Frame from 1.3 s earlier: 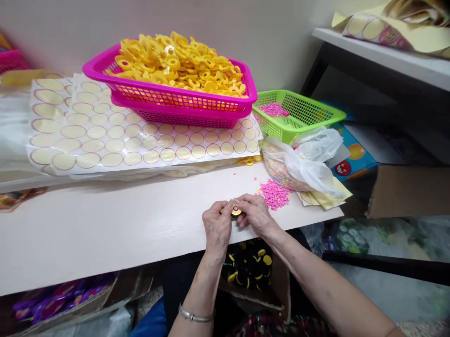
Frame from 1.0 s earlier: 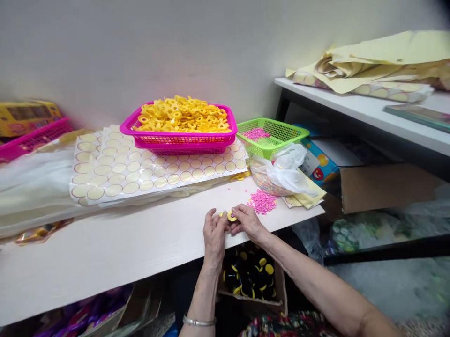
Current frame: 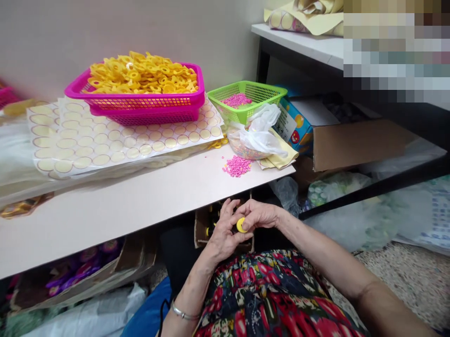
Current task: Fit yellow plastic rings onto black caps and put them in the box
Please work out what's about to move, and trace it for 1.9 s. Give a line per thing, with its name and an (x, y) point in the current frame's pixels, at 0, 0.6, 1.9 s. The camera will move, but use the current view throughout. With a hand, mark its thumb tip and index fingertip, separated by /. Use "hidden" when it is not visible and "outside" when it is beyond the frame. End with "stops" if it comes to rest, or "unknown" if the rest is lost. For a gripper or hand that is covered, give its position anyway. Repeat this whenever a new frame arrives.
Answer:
black cap with yellow ring: (241, 225) (246, 243) hidden
left hand: (251, 236)/(250, 219) (251, 252)/(255, 239) (272, 216)/(268, 212)
right hand: (243, 229)/(237, 226) (243, 250)/(237, 243) (290, 182)/(288, 183)

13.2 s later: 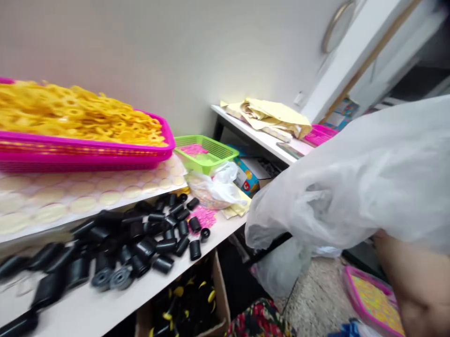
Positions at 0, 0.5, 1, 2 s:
large translucent plastic bag: hidden hidden (184, 182) (205, 194)

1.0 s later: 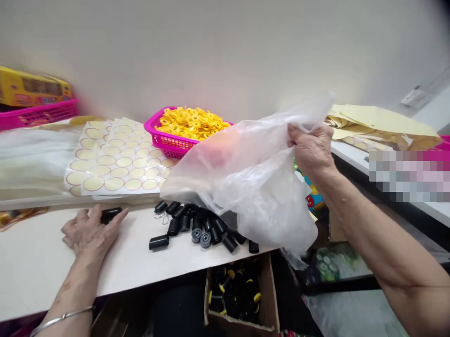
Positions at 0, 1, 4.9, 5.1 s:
large translucent plastic bag: (250, 178) (269, 195) (248, 266) (248, 266)
left hand: (124, 207)/(105, 210) (290, 168)/(290, 162) unknown

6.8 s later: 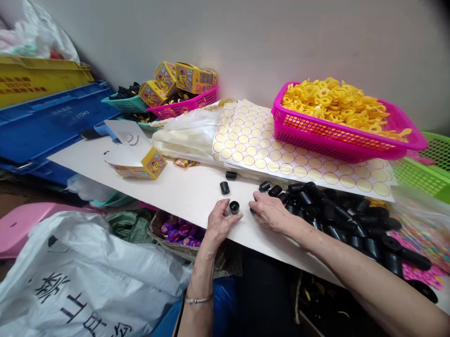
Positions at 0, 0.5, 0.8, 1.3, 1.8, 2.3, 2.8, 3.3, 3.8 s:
black cylindrical cap: (234, 207) (238, 205) (238, 205) (238, 205) (238, 205) (238, 205) (238, 205) (238, 205) (232, 178)
black cylindrical cap: (253, 210) (248, 205) (248, 201) (248, 201) (248, 201) (248, 201) (248, 201) (248, 201) (239, 172)
black cylindrical cap: (225, 187) (225, 187) (225, 187) (226, 194) (227, 201) (227, 201) (227, 201) (227, 201) (228, 173)
black cylindrical cap: (231, 175) (231, 175) (231, 175) (231, 175) (231, 175) (222, 183) (211, 193) (218, 202) (224, 178)
black cylindrical cap: hidden hidden hidden (271, 203) (261, 202) (260, 205) (260, 213) (256, 207) (238, 183)
left hand: (238, 212)/(234, 201) (241, 212)/(240, 210) (225, 192)/(222, 193) (228, 198)/(226, 189) (222, 200)/(220, 183) unknown
right hand: (258, 212)/(255, 213) (255, 214)/(249, 203) (258, 211)/(251, 200) (274, 206)/(270, 200) (265, 208)/(261, 201) (261, 209)/(257, 203) (268, 219)/(263, 212) (259, 215)/(256, 208) (244, 193)/(240, 181)

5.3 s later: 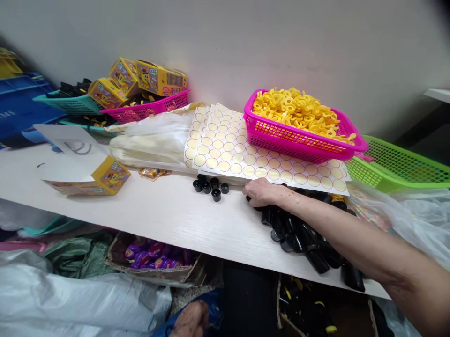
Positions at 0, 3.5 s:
left hand: (205, 318)/(203, 325) (261, 220)/(252, 214)
right hand: (255, 200)/(250, 199) outside

